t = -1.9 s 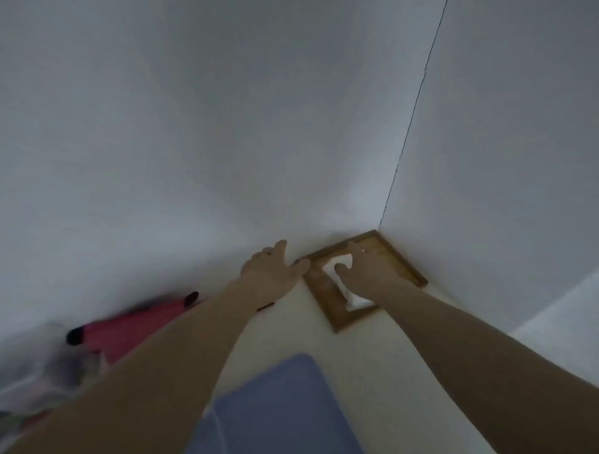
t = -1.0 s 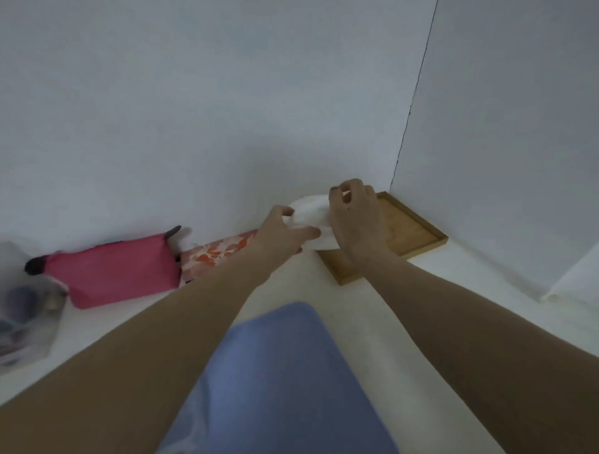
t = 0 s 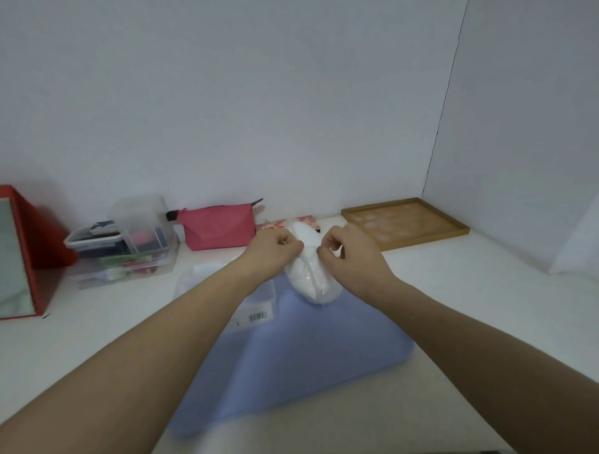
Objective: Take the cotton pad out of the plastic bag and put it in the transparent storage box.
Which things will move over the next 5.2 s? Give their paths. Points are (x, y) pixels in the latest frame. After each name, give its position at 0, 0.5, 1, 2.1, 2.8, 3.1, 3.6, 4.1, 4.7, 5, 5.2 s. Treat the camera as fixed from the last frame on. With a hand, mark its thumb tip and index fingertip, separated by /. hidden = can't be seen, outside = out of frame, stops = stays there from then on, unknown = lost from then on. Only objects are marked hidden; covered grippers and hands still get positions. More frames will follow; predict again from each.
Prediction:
clear plastic bag of cotton pads: (311, 267) (314, 270) (314, 271) (315, 271) (313, 266) (316, 265) (312, 271) (315, 270) (320, 269) (324, 266) (304, 262)
stack of white cotton pads: hidden hidden hidden hidden hidden hidden hidden hidden (313, 220) (299, 199) (265, 216)
left hand: (301, 245)/(297, 254) (303, 251)/(300, 260) (302, 251)/(297, 257) (303, 250)/(300, 259) (286, 240)/(284, 246) (289, 239)/(284, 244) (286, 244)/(289, 253) (287, 246)/(289, 254) (289, 246)/(294, 255) (291, 250)/(298, 251) (247, 244)/(251, 248)
right hand: (321, 248)/(325, 253) (315, 255)/(322, 265) (318, 247)/(320, 257) (309, 237)/(319, 252) (333, 226)/(342, 239) (339, 225)/(343, 231) (313, 238)/(314, 230) (322, 235)/(319, 231) (322, 222)/(327, 217) (303, 197)/(306, 201) (272, 213)/(277, 207)

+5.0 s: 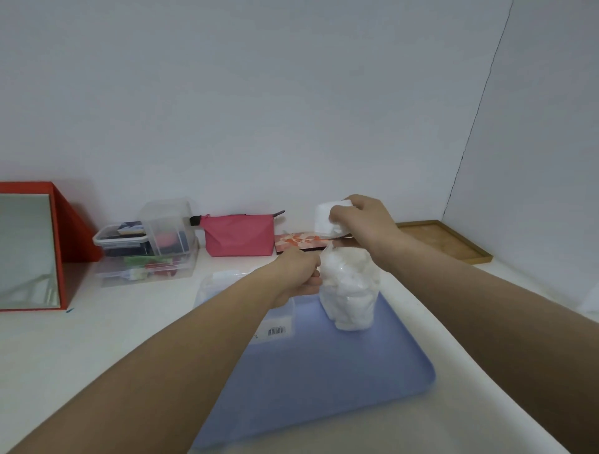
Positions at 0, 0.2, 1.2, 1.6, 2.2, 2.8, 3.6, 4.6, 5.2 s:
clear plastic bag of cotton pads: (349, 286) (328, 281) (328, 281) (328, 281) (328, 281) (328, 281) (339, 297) (331, 280) (331, 280)
stack of white cotton pads: (330, 218) (295, 232) (207, 299) (209, 298) (210, 299) (215, 315) stops
stack of white cotton pads: hidden hidden hidden hidden hidden hidden hidden (301, 225) (284, 231)
left hand: (316, 266)/(323, 269) (272, 257)/(276, 261) (221, 320)/(206, 292) (228, 314)/(215, 280) (224, 306)/(225, 282) (261, 274)/(261, 249) (303, 274)/(304, 265) (293, 234)/(289, 232) (267, 232)/(265, 232)
right hand: (333, 216)/(334, 219) (301, 229)/(305, 224) (212, 296)/(221, 299) (226, 289)/(221, 300) (223, 280)/(223, 297) (318, 236)/(315, 240) (316, 271)/(310, 262) (311, 223)/(312, 218) (294, 231)/(290, 230)

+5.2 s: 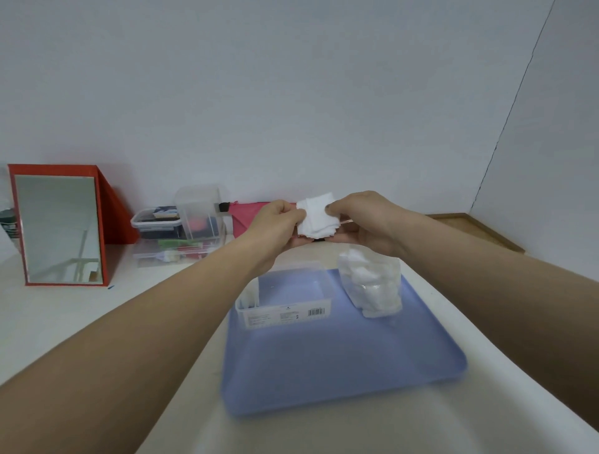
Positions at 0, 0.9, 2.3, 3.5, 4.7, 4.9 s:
stack of white cotton pads: (317, 216) (277, 275) (255, 279) (258, 281) hidden hidden
left hand: (301, 216)/(299, 217) (248, 255)/(243, 254) (269, 299)/(259, 268) (266, 298)/(255, 269) (347, 246)/(342, 230) (351, 224)/(347, 230)
right hand: (328, 216)/(324, 215) (287, 264)/(291, 257) (265, 276)/(263, 279) (268, 261)/(262, 282) (366, 255)/(356, 245) (373, 226)/(365, 225)

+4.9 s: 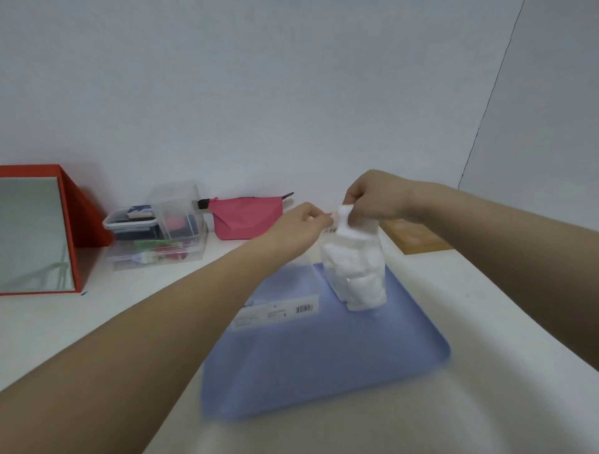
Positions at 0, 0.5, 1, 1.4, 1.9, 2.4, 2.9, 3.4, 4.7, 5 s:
stack of white cotton pads: (352, 219) (307, 223) (295, 246) (302, 246) (299, 228) (287, 238) (277, 246) (266, 269) (252, 284) (254, 282)
left hand: (331, 217)/(328, 223) (286, 220)/(292, 207) (286, 232)/(296, 236) (290, 237)/(302, 236) (282, 212)/(295, 221) (275, 235)/(275, 235) (263, 240)/(263, 226) (245, 292)/(238, 255) (249, 291)/(243, 270) (252, 297)/(246, 252)
right hand: (354, 219)/(345, 217) (345, 238)/(341, 240) (354, 256)/(339, 258) (353, 243)/(353, 239) (307, 222)/(300, 218) (291, 239)/(295, 230) (279, 250)/(284, 233) (273, 277)/(274, 274) (260, 279)/(250, 280) (283, 247)/(280, 248)

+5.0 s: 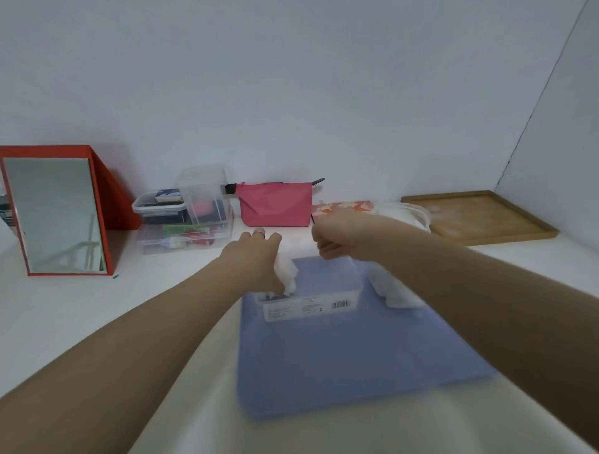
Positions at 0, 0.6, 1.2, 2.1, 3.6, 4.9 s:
clear plastic bag of cotton pads: (400, 273) (410, 268) (423, 274) (426, 277) (422, 261) (422, 261)
stack of white cotton pads: hidden hidden hidden hidden (464, 203) (354, 216)
left hand: (284, 288)/(276, 241) (385, 235)/(370, 241) (394, 242)/(389, 245) (380, 244)/(386, 245) (427, 233)/(407, 202) (325, 221)/(339, 208)
right hand: (319, 237)/(315, 238) (418, 229)/(413, 233) (439, 259)/(433, 256) (462, 254)/(439, 257) (454, 178)/(447, 192) (357, 207)/(353, 211)

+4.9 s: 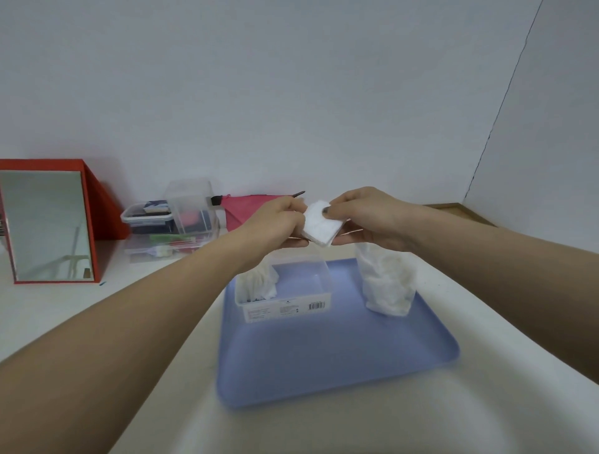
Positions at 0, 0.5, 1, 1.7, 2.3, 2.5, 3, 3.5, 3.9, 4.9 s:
stack of white cotton pads: (322, 223) (303, 236) (287, 263) (274, 275) (276, 267) (276, 268) (282, 279) stops
left hand: (299, 228)/(312, 216) (289, 237)/(289, 228) (268, 284)/(245, 251) (280, 294)/(263, 259) (288, 281)/(266, 256) (286, 286)/(265, 257) (316, 244)/(292, 217) (371, 248)/(358, 237) (364, 250)/(351, 232) (319, 223)/(342, 225)
right hand: (326, 215)/(324, 219) (303, 233)/(302, 231) (293, 272)/(302, 255) (276, 264)/(281, 266) (283, 248)/(279, 264) (277, 238)/(279, 262) (344, 203)/(340, 209) (385, 236)/(379, 232) (392, 247)/(386, 231) (377, 237)/(376, 237)

